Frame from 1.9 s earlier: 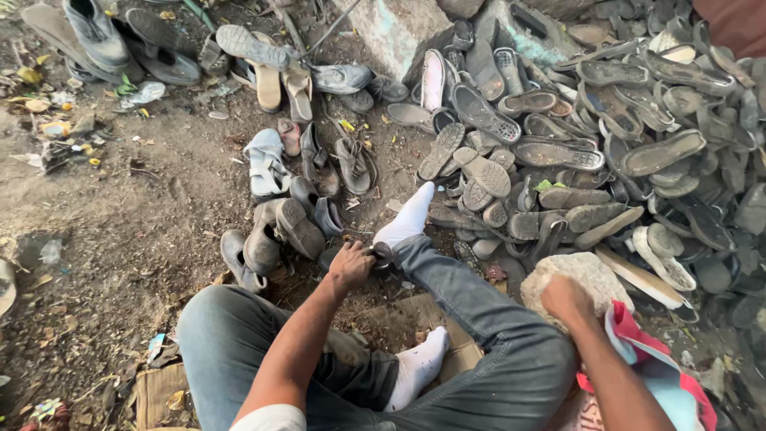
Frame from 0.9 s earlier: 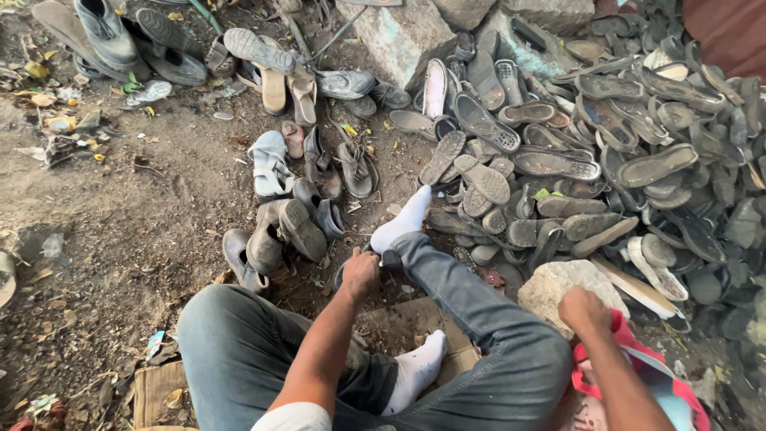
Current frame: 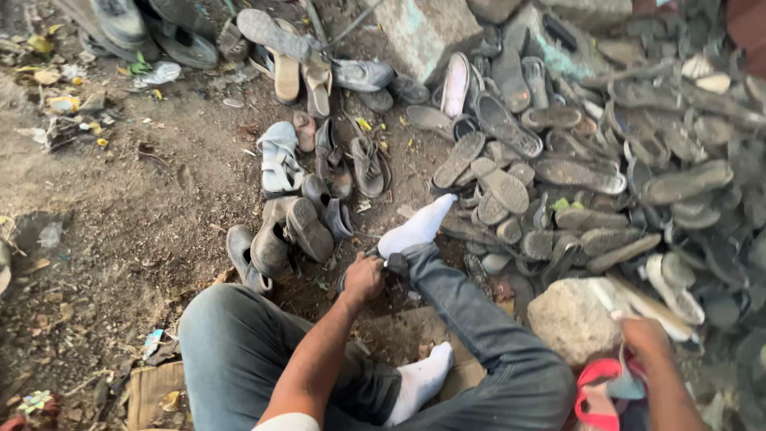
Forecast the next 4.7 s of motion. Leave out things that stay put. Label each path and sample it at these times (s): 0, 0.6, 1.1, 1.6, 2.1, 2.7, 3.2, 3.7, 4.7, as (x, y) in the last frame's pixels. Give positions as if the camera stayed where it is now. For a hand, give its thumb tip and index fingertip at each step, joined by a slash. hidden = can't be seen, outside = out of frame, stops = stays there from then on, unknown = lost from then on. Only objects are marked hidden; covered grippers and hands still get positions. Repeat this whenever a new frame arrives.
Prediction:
knife with a pale handle: (610, 303) (501, 298) (413, 294) (397, 279) (391, 289) (375, 291) (356, 322) (383, 322) (381, 304)
black strapped sandal: (383, 266) (379, 267) (383, 259) (378, 255) (375, 255) (360, 253) (371, 266) (379, 264) (365, 257)
left hand: (384, 275)/(382, 273) (383, 276)/(379, 272) (383, 270)/(380, 263) (381, 268)/(379, 263) (379, 265)/(375, 261) (365, 253)/(365, 255) (379, 290)/(359, 269) (387, 293)/(374, 301) (353, 258)/(343, 265)
right hand: (632, 313)/(630, 321) (611, 313)/(614, 316) (419, 304)/(417, 301) (404, 294)/(403, 289) (393, 291)/(392, 291) (375, 306)/(374, 311) (358, 327)/(356, 327) (381, 327)/(380, 328) (382, 340)/(376, 339)

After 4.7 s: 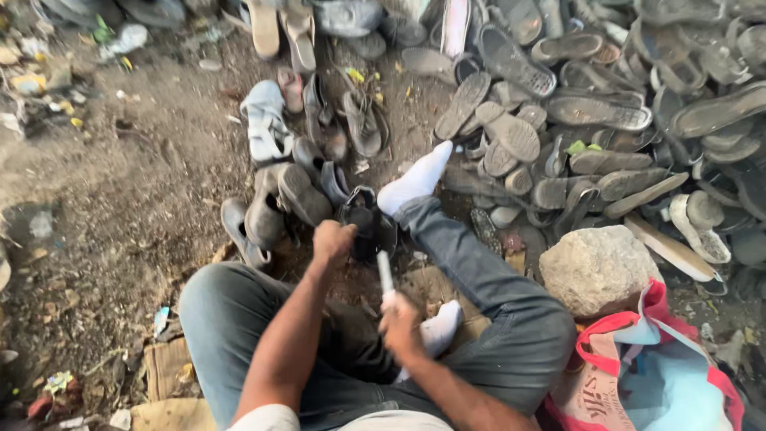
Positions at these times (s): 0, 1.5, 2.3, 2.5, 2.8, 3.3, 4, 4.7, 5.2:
knife with a pale handle: (385, 275) hidden (399, 295) (372, 272) (416, 322) (373, 269) (403, 242) (412, 242) (418, 242)
black strapped sandal: (369, 229) (365, 243) (371, 255) (370, 249) (375, 256) (388, 245) (388, 245) (390, 217) (378, 225)
left hand: (355, 231)/(346, 238) (359, 239)/(356, 241) (359, 260)/(354, 262) (361, 262)/(355, 264) (355, 262)/(351, 265) (274, 266)/(277, 266) (299, 217)/(298, 186) (413, 202)/(406, 196) (393, 212)/(398, 212)
right hand: (388, 310)/(383, 310) (369, 265)/(367, 258) (417, 306)/(412, 293) (372, 272)/(370, 267) (417, 317)/(413, 313) (385, 280)/(381, 273) (407, 258)/(405, 258) (416, 242)/(416, 238) (418, 253)/(426, 253)

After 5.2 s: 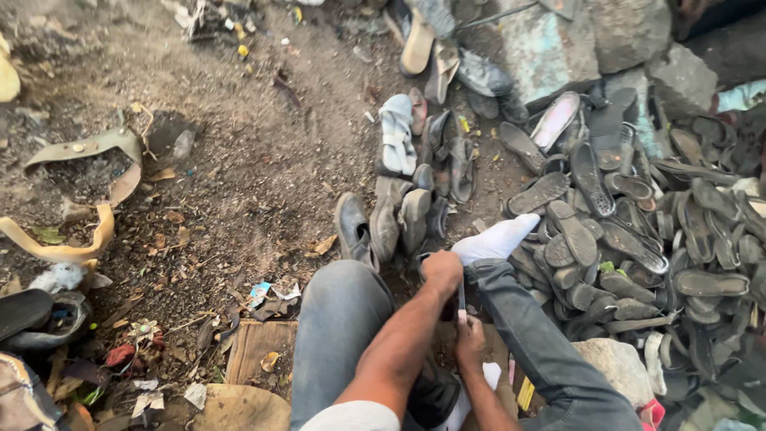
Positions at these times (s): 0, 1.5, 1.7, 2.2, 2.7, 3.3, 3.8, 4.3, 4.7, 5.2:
knife with a pale handle: (462, 302) (513, 348) (730, 365) (475, 332) (473, 317) (466, 320) (469, 324) (460, 329) (441, 299) (439, 294)
black strapped sandal: (433, 271) (477, 330) outside hidden hidden hidden hidden hidden hidden hidden
worn gray-brown shoe with a tan sole: (414, 218) (421, 237) (411, 240) (456, 259) (434, 287) (432, 296) (420, 273) stops
left hand: (452, 265)/(452, 266) (415, 244)/(405, 206) (407, 238)/(401, 205) (449, 278)/(461, 252) (423, 265)/(430, 242) (428, 297)/(425, 288) (423, 301)/(421, 290) (424, 299)/(424, 292) (417, 299)/(420, 292) (418, 296)/(422, 291)
right hand: (461, 312)/(462, 314) (495, 345)/(499, 345) (726, 340)/(706, 330) (457, 345)/(456, 339) (469, 340)/(463, 343) (466, 346)/(457, 348) (471, 347)/(463, 350) (463, 352)/(458, 351) (450, 313)/(447, 314) (449, 320)/(446, 320)

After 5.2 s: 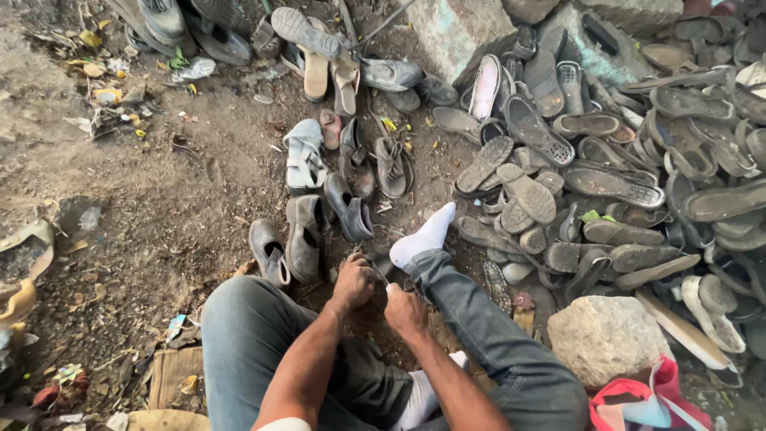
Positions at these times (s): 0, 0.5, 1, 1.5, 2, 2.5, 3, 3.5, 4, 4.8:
knife with a pale handle: (382, 278) (385, 290) (385, 287) (381, 309) (377, 313) (391, 329) (390, 354) (389, 333) (418, 317) (423, 319)
worn gray-brown shoe with a tan sole: (370, 266) (374, 276) (373, 266) (374, 271) (377, 272) (391, 286) (393, 299) (390, 293) (415, 280) (428, 293)
left hand: (372, 285)/(376, 279) (372, 287)/(374, 277) (372, 282)/(372, 274) (375, 288)/(374, 280) (379, 282)/(377, 278) (403, 292)/(404, 291) (405, 286)/(406, 286) (404, 322)/(403, 300) (431, 286)/(428, 278) (442, 297)/(437, 291)
right hand: (396, 300)/(396, 301) (390, 300)/(388, 299) (391, 299)/(388, 306) (385, 309)/(384, 311) (379, 327)/(380, 331) (391, 350)/(387, 344) (392, 345)/(385, 358) (388, 335)/(383, 336) (413, 340)/(407, 348) (417, 330)/(413, 336)

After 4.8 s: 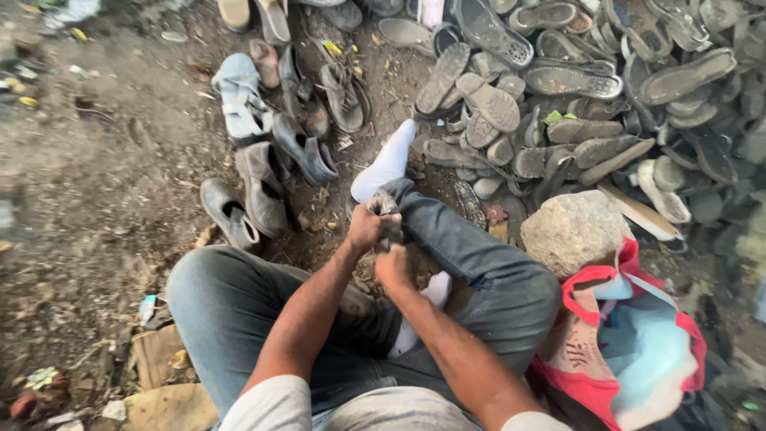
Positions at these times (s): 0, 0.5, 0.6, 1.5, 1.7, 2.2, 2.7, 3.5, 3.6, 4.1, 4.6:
knife with a pale handle: (385, 244) (373, 256) (370, 257) (361, 218) (359, 208) (358, 206) (354, 248) (371, 238) (376, 238) (365, 244) (355, 264)
worn gray-brown shoe with a tan sole: (385, 218) (381, 216) (377, 215) (362, 217) (360, 210) (355, 197) (350, 198) (348, 204) (352, 212) (360, 213) (359, 219)
left hand: (399, 219)/(394, 215) (391, 204)/(386, 200) (392, 196)/(386, 194) (359, 230)/(361, 225) (355, 226)/(353, 223) (356, 217)/(348, 215) (347, 206)/(344, 207) (371, 212)/(364, 208) (378, 221)/(373, 217) (368, 213)/(368, 216) (351, 203)/(350, 208)
right hand: (381, 256)/(378, 262) (369, 249)/(365, 261) (365, 255)/(359, 260) (372, 232)/(372, 224) (368, 228)/(370, 228) (361, 234)/(363, 232) (345, 244)/(347, 242) (366, 235)/(367, 235) (370, 232)/(372, 232) (367, 270)/(362, 266) (358, 276)/(353, 277)

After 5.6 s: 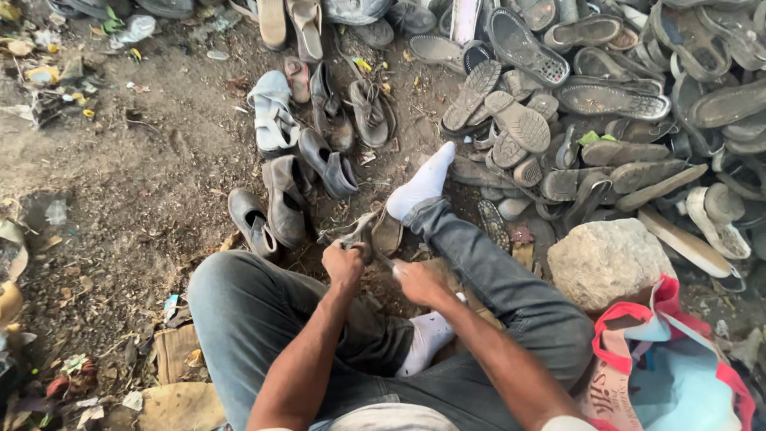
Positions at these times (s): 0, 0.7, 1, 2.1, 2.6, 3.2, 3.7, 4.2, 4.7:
knife with a pale handle: (390, 265) (393, 260) (401, 253) (392, 229) (434, 258) (451, 219) (398, 246) (387, 242) (374, 260)
worn gray-brown shoe with a tan sole: (377, 233) (378, 257) (369, 236) (376, 237) (392, 265) hidden hidden hidden hidden
dusty dark gray shoe: (285, 200) (285, 200) (285, 200) (285, 200) (282, 197) (341, 212) (350, 217) (348, 221) (346, 225)
left hand: (355, 246)/(352, 242) (374, 232)/(370, 232) (361, 225)/(357, 233) (94, 280)/(95, 276) (292, 192)/(281, 192) (336, 209)/(322, 210) (347, 219)/(347, 204) (364, 230)/(361, 233) (361, 238)/(358, 236)
right hand: (392, 272)/(392, 273) (400, 270)/(397, 259) (407, 266)/(411, 259) (375, 246)/(388, 253) (421, 260)/(420, 258) (431, 243)/(429, 252) (411, 262)/(409, 270) (396, 261)/(399, 260) (383, 275)/(381, 265)

